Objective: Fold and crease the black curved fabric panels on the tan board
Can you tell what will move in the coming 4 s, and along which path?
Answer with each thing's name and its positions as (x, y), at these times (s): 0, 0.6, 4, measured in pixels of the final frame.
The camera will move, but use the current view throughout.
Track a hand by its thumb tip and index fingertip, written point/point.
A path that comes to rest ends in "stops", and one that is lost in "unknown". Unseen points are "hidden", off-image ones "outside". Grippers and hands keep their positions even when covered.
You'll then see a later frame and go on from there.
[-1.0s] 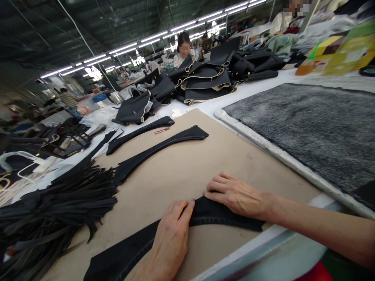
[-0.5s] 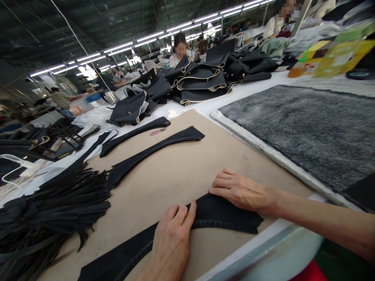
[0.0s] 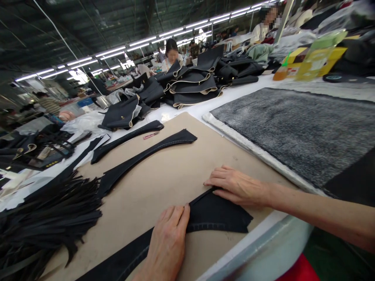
black curved fabric panel: (189, 217) (192, 216) (134, 164)
left hand: (177, 222)/(189, 205) (180, 218)/(195, 200) (91, 186)/(89, 184)
right hand: (214, 191)/(206, 189) (220, 191)/(210, 191) (189, 145)/(190, 140)

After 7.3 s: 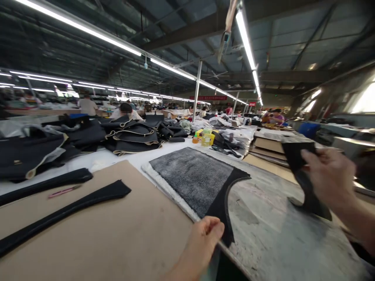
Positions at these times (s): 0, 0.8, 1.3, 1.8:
black curved fabric panel: (306, 180) outside outside hidden

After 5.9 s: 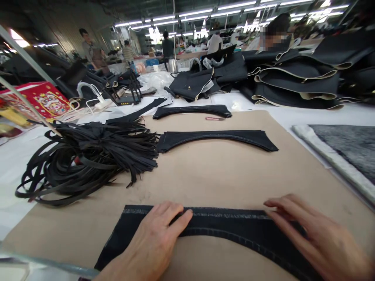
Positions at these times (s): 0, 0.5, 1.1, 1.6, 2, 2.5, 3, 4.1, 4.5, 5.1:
black curved fabric panel: (214, 222) (203, 221) (204, 221) (203, 222) (200, 221) (199, 221) (197, 223) (190, 224) stops
thin black strip: (214, 209) (202, 208) (201, 208) (199, 208) (196, 207) (195, 208) (197, 208) (191, 211) stops
left hand: (173, 225)/(191, 215) (190, 240)/(200, 221) (194, 241)/(201, 221) (193, 239)/(199, 219) (192, 241)/(198, 221) (192, 243)/(199, 222) (188, 237)/(192, 217) (121, 210)/(125, 215) (121, 214)/(127, 217) (117, 229)/(128, 219)

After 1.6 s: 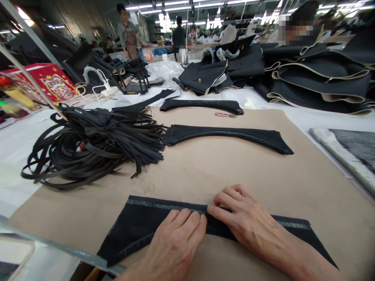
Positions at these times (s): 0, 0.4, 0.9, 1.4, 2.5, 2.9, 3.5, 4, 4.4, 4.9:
black curved fabric panel: (211, 221) (208, 220) (207, 219) (206, 221) (198, 221) (199, 221) (199, 219) (202, 222) (201, 221) (200, 220)
thin black strip: (208, 206) (205, 205) (203, 205) (206, 207) (199, 209) (200, 210) (200, 209) (204, 211) (223, 210) (227, 210)
left hand: (201, 238)/(207, 218) (200, 240)/(207, 220) (199, 242)/(206, 220) (195, 235)/(200, 215) (126, 200)/(130, 205) (126, 203)/(132, 208) (122, 219)/(133, 209) (129, 220)/(147, 208) (135, 222)/(155, 209) (146, 222)/(167, 210)
right hand: (218, 210)/(213, 217) (210, 210)/(210, 214) (209, 210)/(209, 217) (219, 212)/(204, 214) (154, 204)/(151, 203) (156, 203)/(149, 207) (158, 219)/(147, 216) (158, 218)/(149, 213) (178, 216)/(178, 218) (184, 221)/(176, 212)

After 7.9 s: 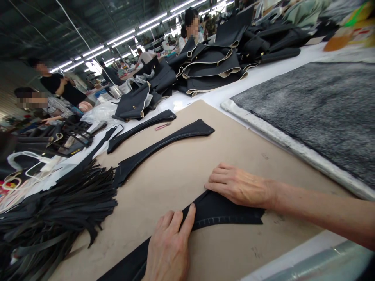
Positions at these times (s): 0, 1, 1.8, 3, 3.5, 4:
black curved fabric panel: (185, 219) (190, 217) (175, 229) (158, 246) (183, 229) (145, 167)
left hand: (175, 231)/(192, 205) (190, 212)/(207, 192) (198, 223)/(205, 200) (152, 276)/(146, 246) unknown
right hand: (213, 188)/(207, 191) (237, 181)/(217, 179) (230, 198)/(208, 196) unknown

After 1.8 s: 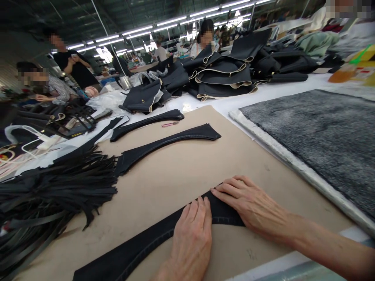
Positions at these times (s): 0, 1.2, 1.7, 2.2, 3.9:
black curved fabric panel: (179, 222) (162, 234) (179, 225) (158, 159) (176, 142)
left hand: (199, 220)/(207, 200) (149, 264)/(146, 236) unknown

